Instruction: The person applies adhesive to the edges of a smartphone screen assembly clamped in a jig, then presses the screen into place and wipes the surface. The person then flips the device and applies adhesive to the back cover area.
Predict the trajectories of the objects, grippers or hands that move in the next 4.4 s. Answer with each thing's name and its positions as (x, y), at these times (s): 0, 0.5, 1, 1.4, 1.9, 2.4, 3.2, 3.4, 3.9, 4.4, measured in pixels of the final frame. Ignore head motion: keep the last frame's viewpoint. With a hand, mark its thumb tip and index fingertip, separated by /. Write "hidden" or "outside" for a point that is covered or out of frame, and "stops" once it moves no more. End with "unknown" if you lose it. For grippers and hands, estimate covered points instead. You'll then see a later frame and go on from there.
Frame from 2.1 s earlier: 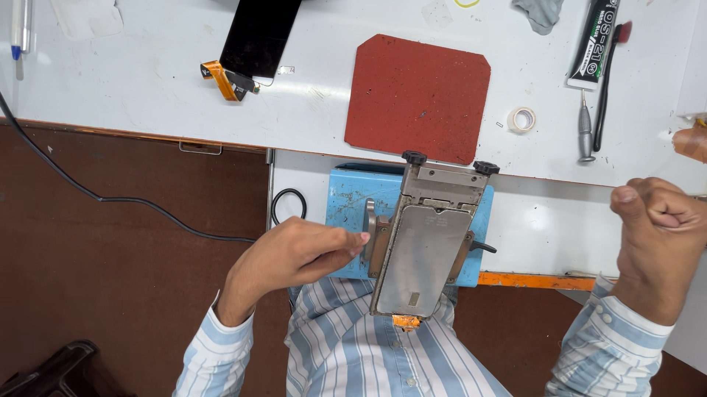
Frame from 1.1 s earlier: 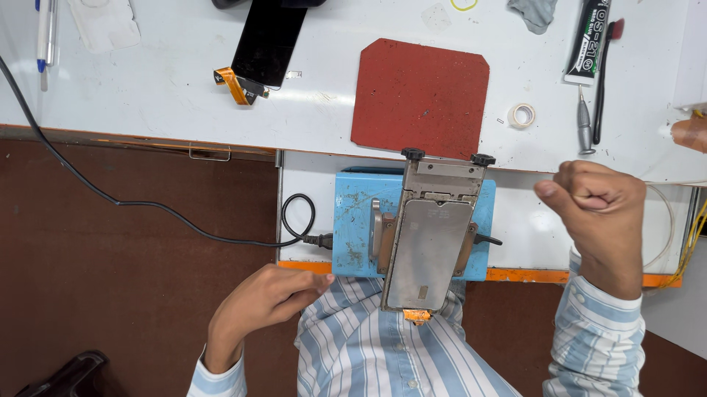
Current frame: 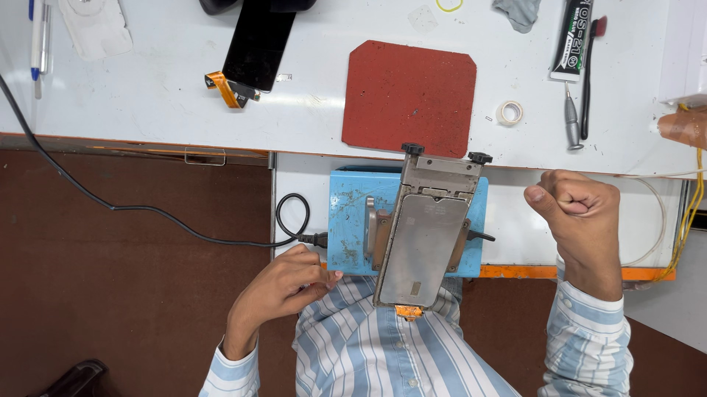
small red and white spool of cutting wire: hidden hidden hidden hidden hidden hidden (253, 277) (242, 263) (290, 254) (353, 255)
left hand: (332, 292)/(333, 285) (334, 282)/(340, 271) (340, 271)/(338, 265) (348, 257)/(351, 248) (355, 241)/(357, 233) (345, 248)/(345, 240) (270, 261)/(272, 257) (259, 245)/(260, 240) (305, 241)/(305, 234) (390, 258)/(389, 242)
right hand: (523, 189)/(579, 220) (547, 193)/(595, 233) (573, 191)/(626, 239) (582, 200)/(625, 244) (585, 205)/(625, 247) (581, 198)/(620, 241) (631, 158)/(663, 214) (638, 171)/(667, 219) (633, 228)/(642, 207) (656, 184)/(674, 172)

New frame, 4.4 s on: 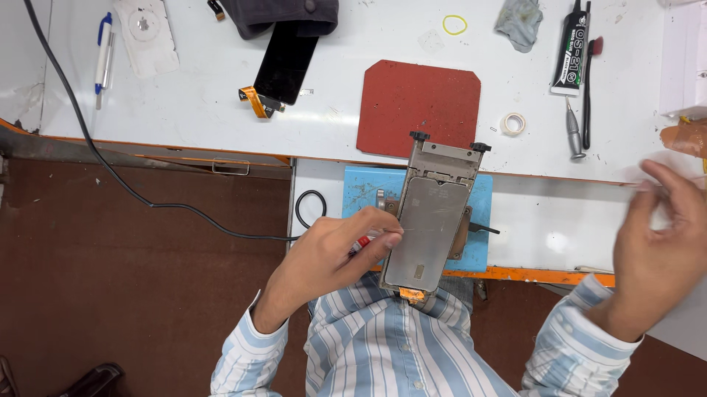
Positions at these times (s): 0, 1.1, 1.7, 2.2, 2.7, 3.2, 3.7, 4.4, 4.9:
small red and white spool of cutting wire: (362, 241) (413, 265) (425, 281) (379, 245) (333, 209) (322, 219) (318, 210) stops
left hand: (396, 244)/(395, 231) (441, 278)/(436, 244) (429, 300)/(415, 284) (382, 257)/(380, 241) (334, 206)/(338, 197) (345, 223)/(340, 210) (340, 209)/(344, 191) stops
right hand: (641, 176)/(656, 163) (511, 271)/(486, 284) (525, 253)/(519, 254) (520, 233)/(578, 257) (542, 158)/(578, 201) (538, 144)/(576, 188) (545, 147)/(580, 192) (544, 146)/(580, 190) (542, 153)/(589, 192)

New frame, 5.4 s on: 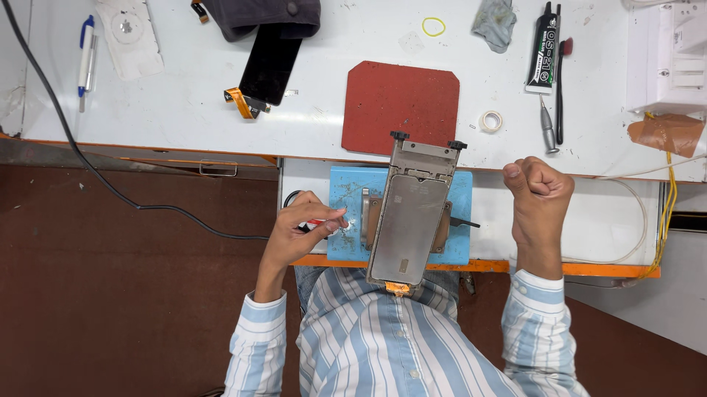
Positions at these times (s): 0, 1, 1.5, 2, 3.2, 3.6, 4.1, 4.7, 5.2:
left hand: (340, 228)/(343, 213) (343, 228)/(355, 212) (344, 235)/(359, 219) (338, 261)/(349, 248) (332, 277)/(345, 265) (334, 268)/(351, 258) (338, 264)/(355, 254) (342, 257)/(360, 243) (337, 268)/(365, 258)
right hand: (508, 164)/(541, 198) (527, 172)/(570, 206) (530, 168)/(574, 203) (502, 163)/(553, 192) (489, 181)/(538, 203) (498, 177)/(546, 204) (514, 179)/(562, 211) (532, 182)/(576, 217) (509, 179)/(558, 204)

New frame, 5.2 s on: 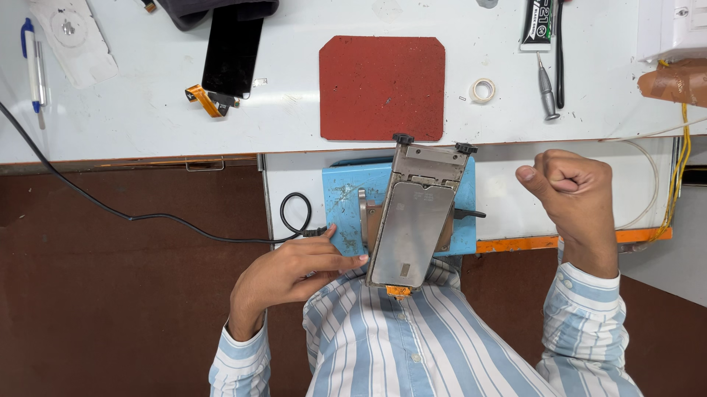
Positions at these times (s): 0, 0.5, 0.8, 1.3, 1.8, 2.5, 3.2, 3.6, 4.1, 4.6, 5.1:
small red and white spool of cutting wire: hidden hidden hidden hidden (321, 259) (321, 232) hidden hidden hidden hidden (317, 218)
left hand: (333, 274)/(360, 264) (327, 276)/(355, 273) (330, 279)/(353, 279) (330, 282)/(351, 282) (331, 267)/(355, 248) (342, 236)/(359, 207) (304, 257)/(328, 231) (276, 286)/(298, 260) (256, 282)/(278, 257) (272, 264)/(299, 237) (330, 232)/(356, 206)
right hand: (517, 169)/(574, 195) (499, 167)/(559, 187) (491, 164)/(548, 186) (483, 167)/(539, 191) (539, 156)/(588, 199) (562, 186)/(602, 229) (530, 183)/(576, 216) (482, 186)/(535, 209) (475, 190)/(523, 215) (512, 194)/(562, 219) (578, 200)/(622, 236)

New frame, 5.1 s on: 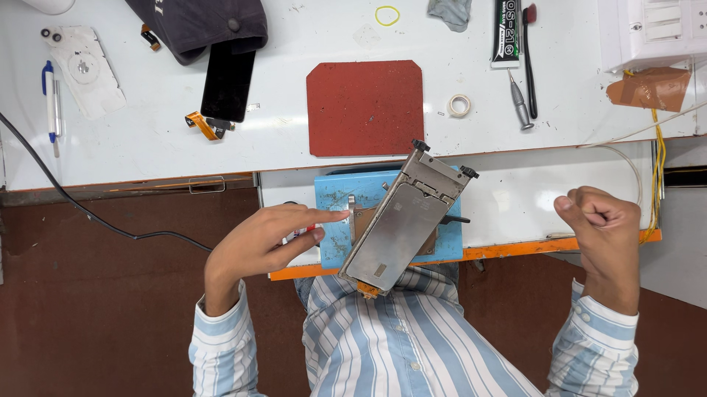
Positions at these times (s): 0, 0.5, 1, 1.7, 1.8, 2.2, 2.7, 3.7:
small red and white spool of cutting wire: (306, 229) (291, 228) (276, 226) (298, 193) (313, 179) (324, 180) (324, 179) (317, 190)
left hand: (319, 242)/(342, 216) (333, 230)/(360, 208) (275, 246)/(299, 234) (293, 186)/(303, 173) (310, 171)/(321, 160) (317, 174)/(330, 164) (319, 173)/(331, 164) (314, 183)/(325, 172)
right hand: (555, 201)/(601, 233) (561, 218)/(607, 242) (517, 211)/(562, 231) (520, 210)/(566, 232) (527, 211)/(573, 234) (564, 200)/(605, 230) (638, 189)/(635, 172) (459, 171)/(460, 155)

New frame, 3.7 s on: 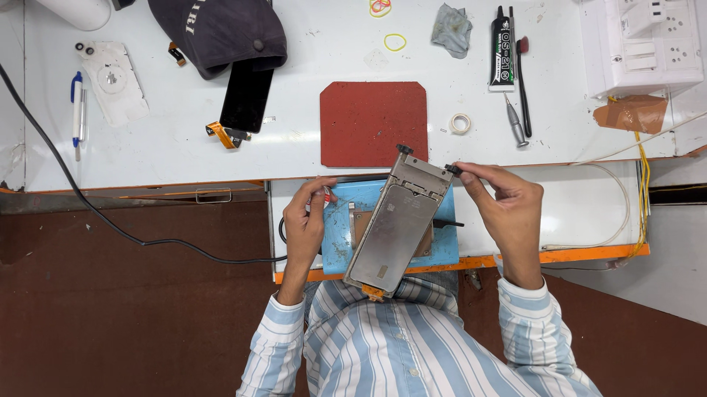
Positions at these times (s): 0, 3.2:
small red and white spool of cutting wire: (327, 196) (281, 279)
swivelling metal jig with phone screen: (400, 225) (385, 252)
left hand: (324, 189)/(335, 180) (296, 271)/(296, 257)

